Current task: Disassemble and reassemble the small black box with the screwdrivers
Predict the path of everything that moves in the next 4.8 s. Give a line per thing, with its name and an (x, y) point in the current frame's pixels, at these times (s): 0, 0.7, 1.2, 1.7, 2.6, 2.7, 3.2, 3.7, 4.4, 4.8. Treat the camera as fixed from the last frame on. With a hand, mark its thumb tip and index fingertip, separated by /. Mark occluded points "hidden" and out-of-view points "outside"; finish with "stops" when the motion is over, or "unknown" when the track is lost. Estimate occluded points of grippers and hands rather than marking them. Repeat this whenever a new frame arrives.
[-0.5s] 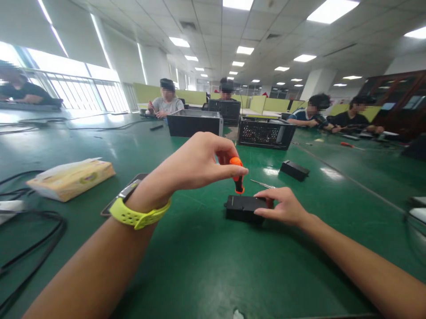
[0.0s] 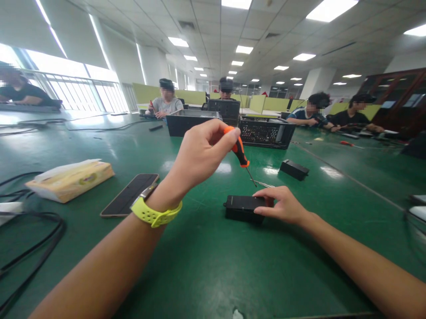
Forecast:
orange and black screwdriver: (242, 156) (237, 188) (238, 197) stops
small clear-handled screwdriver: (265, 184) (265, 184) (274, 180) (288, 182) (282, 189) (284, 189) (284, 197) (285, 199) (292, 174) (267, 203)
left hand: (239, 132)/(235, 143) (247, 210)/(239, 194) (239, 211)/(239, 197) (238, 209)/(239, 200) (238, 209)/(240, 199) stops
right hand: (254, 211)/(253, 200) (271, 187)/(275, 183) (278, 176)/(279, 178) (286, 168)/(289, 175) (283, 181)/(285, 182) (286, 183)/(287, 183) (287, 199)/(286, 198) (290, 200)/(289, 199) (279, 188)/(282, 186) (259, 219)/(252, 202)

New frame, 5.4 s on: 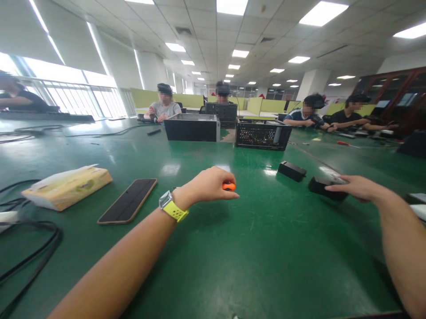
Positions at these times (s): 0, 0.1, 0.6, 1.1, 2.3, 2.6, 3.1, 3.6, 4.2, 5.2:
orange and black screwdriver: (229, 186) (229, 186) (227, 187) (219, 173) (231, 166) (242, 185) (241, 187) (239, 185) stops
small clear-handled screwdriver: (321, 170) (328, 166) (295, 169) (269, 180) (244, 194) (248, 199) stops
small black box: (328, 191) (336, 188) stops
small black box: (292, 171) (292, 171) (288, 170) (258, 183) (238, 204) (230, 233) (231, 233) (231, 232) (227, 228) (226, 227)
left hand: (238, 196)/(231, 191) (238, 197)/(231, 191) (236, 198)/(229, 192) (235, 166)/(226, 168) (241, 152)/(233, 158) (257, 172)/(244, 173) (255, 174)/(244, 175) (253, 172)/(241, 173) (250, 172)/(241, 173) (249, 172)/(242, 169)

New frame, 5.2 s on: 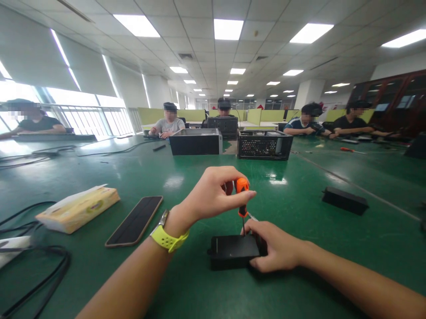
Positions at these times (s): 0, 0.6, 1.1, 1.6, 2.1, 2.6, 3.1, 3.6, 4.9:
orange and black screwdriver: (243, 206) (241, 204) (242, 203) (241, 203) (245, 209) (247, 210) (248, 214) (252, 212) (254, 215)
small black box: (236, 251) (236, 251) (237, 251) (236, 251) (237, 253) (238, 252) (241, 259) stops
left hand: (255, 195)/(249, 191) (251, 191)/(249, 180) (250, 190)/(248, 179) (250, 192)/(247, 181) (250, 195)/(250, 183) (256, 197)/(255, 184) (260, 207)/(257, 189) (260, 199)/(261, 179) (269, 199)/(271, 185)
right hand: (257, 265)/(246, 241) (257, 267)/(246, 243) (256, 266)/(245, 241) (256, 266)/(245, 242) (256, 269)/(246, 243) (256, 269)/(246, 243) (262, 276)/(250, 248) (262, 276)/(249, 249) (263, 279)/(250, 249)

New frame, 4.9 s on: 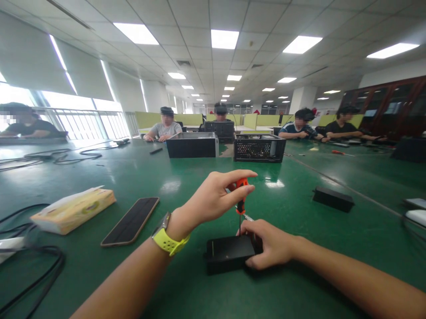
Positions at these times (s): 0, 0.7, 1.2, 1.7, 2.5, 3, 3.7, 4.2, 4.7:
left hand: (253, 191)/(256, 179) (251, 191)/(255, 179) (248, 193)/(250, 179) (246, 191)/(251, 182) (244, 191)/(248, 181) (250, 193)/(243, 188) (260, 201)/(254, 188) (240, 193)/(247, 184) (246, 194)/(248, 185)

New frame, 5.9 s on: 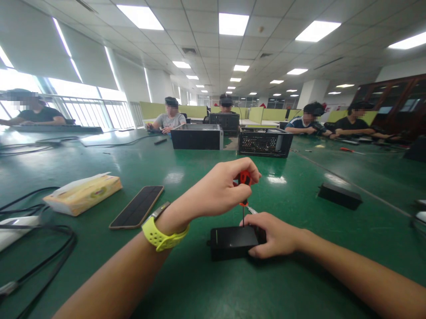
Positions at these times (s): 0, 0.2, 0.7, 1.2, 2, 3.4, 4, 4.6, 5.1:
orange and black screwdriver: (244, 198) (246, 199) (246, 196) (246, 195) (232, 202) (232, 206) (234, 208) (236, 207) (234, 210)
left hand: (246, 188)/(257, 185) (251, 189)/(262, 185) (259, 188)/(257, 174) (246, 184)/(256, 175) (247, 190)/(242, 179) (237, 190)/(244, 183) (255, 186)/(248, 185) (240, 187)/(253, 176) (247, 190)/(251, 187)

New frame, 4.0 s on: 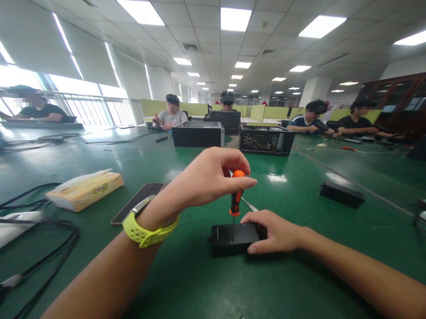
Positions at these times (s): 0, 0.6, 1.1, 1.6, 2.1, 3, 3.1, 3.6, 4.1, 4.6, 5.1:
orange and black screwdriver: (236, 204) (238, 203) (236, 207) (237, 203) (237, 204) (237, 203) (237, 204) (243, 207) (238, 205) (243, 209) (235, 206)
left hand: (258, 182)/(250, 182) (243, 183)/(255, 172) (250, 187)/(253, 183) (242, 183)/(255, 178) (250, 184)/(250, 178) (239, 181)/(256, 170) (245, 182)/(257, 171) (255, 193)/(262, 191) (244, 193)/(261, 180) (263, 194)/(257, 189) (246, 188)/(254, 185)

